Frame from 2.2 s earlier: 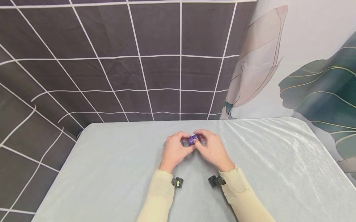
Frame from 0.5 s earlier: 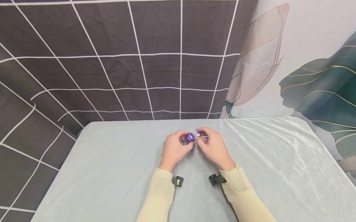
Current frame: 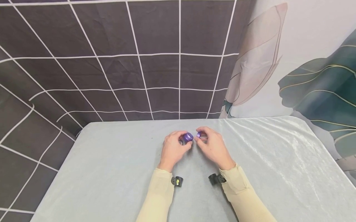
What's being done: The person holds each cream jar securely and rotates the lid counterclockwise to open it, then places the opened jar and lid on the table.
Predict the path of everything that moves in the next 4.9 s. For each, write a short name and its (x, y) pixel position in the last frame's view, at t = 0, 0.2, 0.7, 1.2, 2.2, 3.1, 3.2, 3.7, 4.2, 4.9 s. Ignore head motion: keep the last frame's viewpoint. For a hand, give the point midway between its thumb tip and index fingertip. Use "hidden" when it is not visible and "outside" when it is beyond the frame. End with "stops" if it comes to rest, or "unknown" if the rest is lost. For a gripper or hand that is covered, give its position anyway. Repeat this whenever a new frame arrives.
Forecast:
purple lid with white liner: (199, 135) (198, 136) (198, 139) (197, 141) stops
right hand: (198, 135) (198, 136) (199, 138) (199, 140) (198, 142) (199, 142) stops

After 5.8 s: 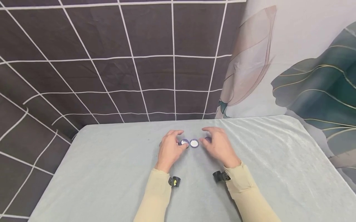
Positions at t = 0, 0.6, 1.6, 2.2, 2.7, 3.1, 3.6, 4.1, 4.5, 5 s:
left hand: (188, 138) (192, 138) (206, 138) (209, 143) (211, 143) (212, 142) (212, 140) stops
right hand: (205, 134) (215, 132) (216, 133) (215, 135) (214, 136) (212, 136) (211, 136) (211, 135) (212, 134) (213, 133)

